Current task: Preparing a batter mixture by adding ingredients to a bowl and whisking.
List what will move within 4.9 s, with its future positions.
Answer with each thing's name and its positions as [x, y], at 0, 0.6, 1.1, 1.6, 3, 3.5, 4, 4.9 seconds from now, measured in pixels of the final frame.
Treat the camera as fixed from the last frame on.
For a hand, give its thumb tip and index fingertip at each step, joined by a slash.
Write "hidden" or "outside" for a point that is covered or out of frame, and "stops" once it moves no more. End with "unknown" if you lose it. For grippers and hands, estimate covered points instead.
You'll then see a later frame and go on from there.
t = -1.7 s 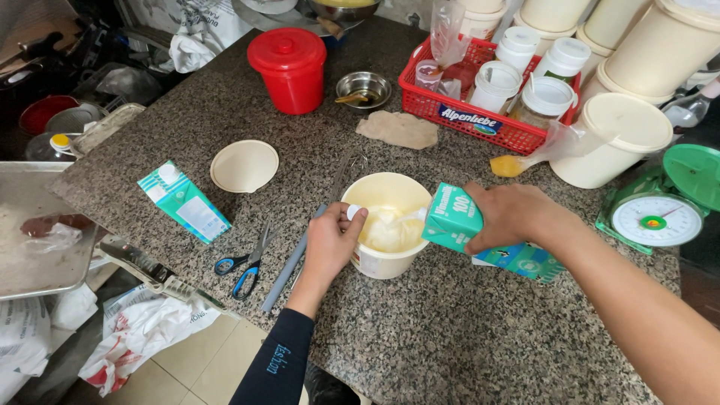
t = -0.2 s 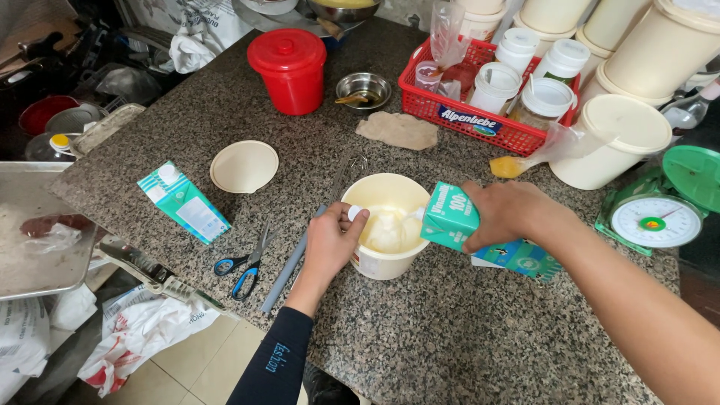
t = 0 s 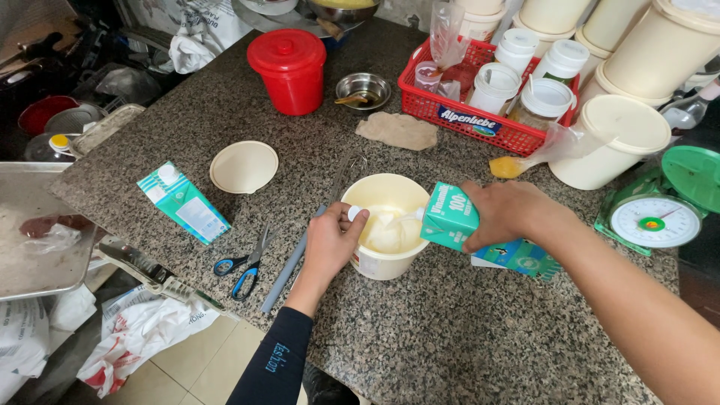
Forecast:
teal milk carton: [486, 230] [486, 229] [486, 229] [486, 229] [474, 231] [465, 239] [569, 270] [598, 276]
small white carton cap: [354, 213] [354, 213] [355, 213] [356, 213] [356, 214] [418, 200] [512, 258] [500, 303]
left hand: [365, 213]/[353, 214] [367, 213]/[354, 214] [366, 213]/[354, 214] [366, 213]/[354, 214] [366, 215]/[356, 215] [422, 208]/[422, 186] [523, 271]/[516, 259] [476, 236]/[473, 218]
right hand: [470, 251]/[471, 195] [470, 251]/[470, 194] [470, 251]/[469, 193] [471, 250]/[471, 193] [460, 248]/[458, 193] [459, 261]/[463, 195] [555, 288]/[588, 251] [523, 247]/[529, 235]

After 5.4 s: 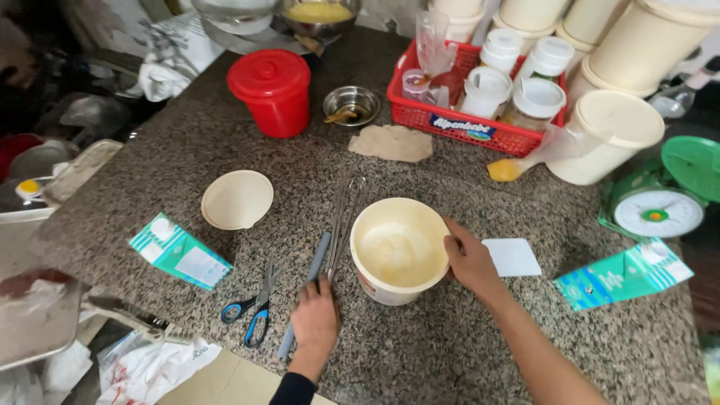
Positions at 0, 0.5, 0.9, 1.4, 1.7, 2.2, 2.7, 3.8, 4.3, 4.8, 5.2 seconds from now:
cream plastic mixing tub: [399, 250] [404, 257] [409, 267] [420, 282] [422, 284] stops
steel whisk: [336, 244] [332, 213] [352, 268] [436, 262] [447, 246] [428, 236] [416, 268] [422, 236] [418, 255] [437, 263] [443, 245]
left hand: [336, 302]/[321, 274] [322, 265]/[313, 235] [285, 321]/[302, 281] [426, 232]/[423, 228] [465, 232]/[458, 252] [443, 213]/[441, 226] [440, 253]/[432, 279] [437, 217]/[435, 237] [438, 245]/[429, 264] [460, 254]/[450, 274] [457, 224]/[458, 241]
right hand: [445, 237]/[447, 219] [454, 244]/[454, 231] [461, 254]/[454, 239] [480, 271]/[469, 253] stops

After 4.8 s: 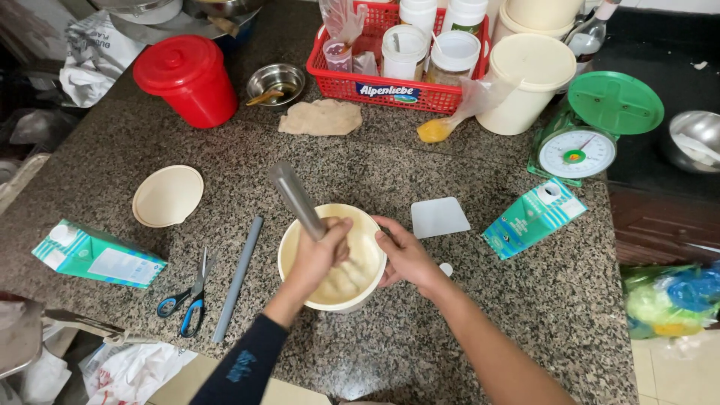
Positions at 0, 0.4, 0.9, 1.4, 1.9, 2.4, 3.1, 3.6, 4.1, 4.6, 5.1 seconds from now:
steel whisk: [319, 234] [323, 216] [311, 212] [311, 213] [315, 214] [314, 213] [320, 213] [322, 211] [314, 209] [322, 216] [301, 209]
left hand: [347, 222]/[339, 242] [341, 193]/[345, 209] [328, 191]/[332, 207] [330, 193]/[333, 206] [333, 193]/[334, 208] [333, 194]/[328, 217] [341, 195]/[343, 213] [340, 188]/[343, 206] [330, 187]/[336, 204] [338, 191]/[342, 208] [316, 186]/[321, 205]

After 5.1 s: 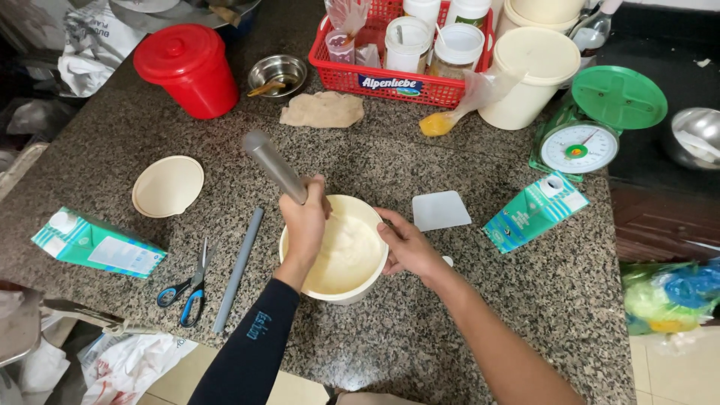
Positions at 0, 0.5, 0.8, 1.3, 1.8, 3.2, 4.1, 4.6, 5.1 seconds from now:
steel whisk: [304, 199] [309, 200] [310, 214] [316, 214] [309, 211] [315, 218] [324, 210] [322, 205] [316, 209]
left hand: [319, 176]/[324, 195] [327, 176]/[331, 190] [336, 204]/[327, 223] [342, 205]/[332, 224] [331, 201]/[325, 220] [343, 207]/[330, 226] [349, 194]/[343, 215] [344, 187]/[345, 203] [338, 191]/[336, 212]

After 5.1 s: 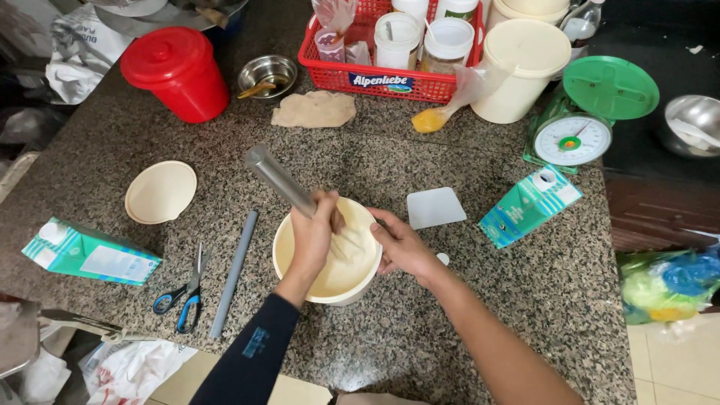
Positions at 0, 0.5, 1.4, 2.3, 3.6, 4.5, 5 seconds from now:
steel whisk: [312, 210] [313, 210] [296, 209] [293, 205] [297, 213] [299, 209] [291, 209]
left hand: [333, 192]/[332, 213] [335, 192]/[331, 211] [312, 190]/[319, 206] [308, 188]/[317, 195] [318, 201]/[313, 220] [320, 200]/[317, 217] [310, 191]/[314, 204]

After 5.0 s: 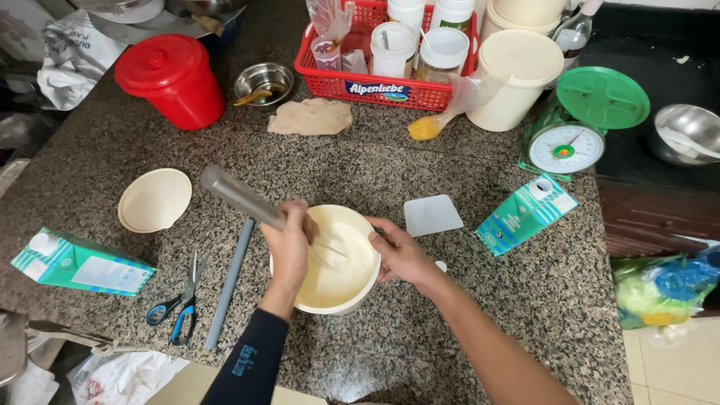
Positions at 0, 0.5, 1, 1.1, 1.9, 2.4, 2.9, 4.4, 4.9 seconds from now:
teal milk carton: [524, 215] [524, 215] [524, 215] [524, 215] [524, 215] [524, 215] [524, 215] [406, 207] [395, 200]
steel whisk: [282, 222] [292, 216] [284, 224] [293, 228] [290, 216] [286, 222] [274, 217] [286, 237] [280, 236]
left hand: [301, 203]/[305, 216] [313, 203]/[315, 222] [307, 207]/[305, 228] [317, 217]/[309, 236] [308, 204]/[312, 216] [305, 202]/[309, 223] [297, 197]/[302, 215] [307, 214]/[309, 238] [302, 213]/[302, 238]
right hand: [370, 235]/[364, 223] [370, 235]/[363, 224] [369, 235]/[364, 223] [370, 236]/[363, 224] [370, 236]/[364, 225] [368, 235]/[362, 223] [422, 249]/[422, 235] [415, 242]/[363, 197] [399, 218]/[349, 203]

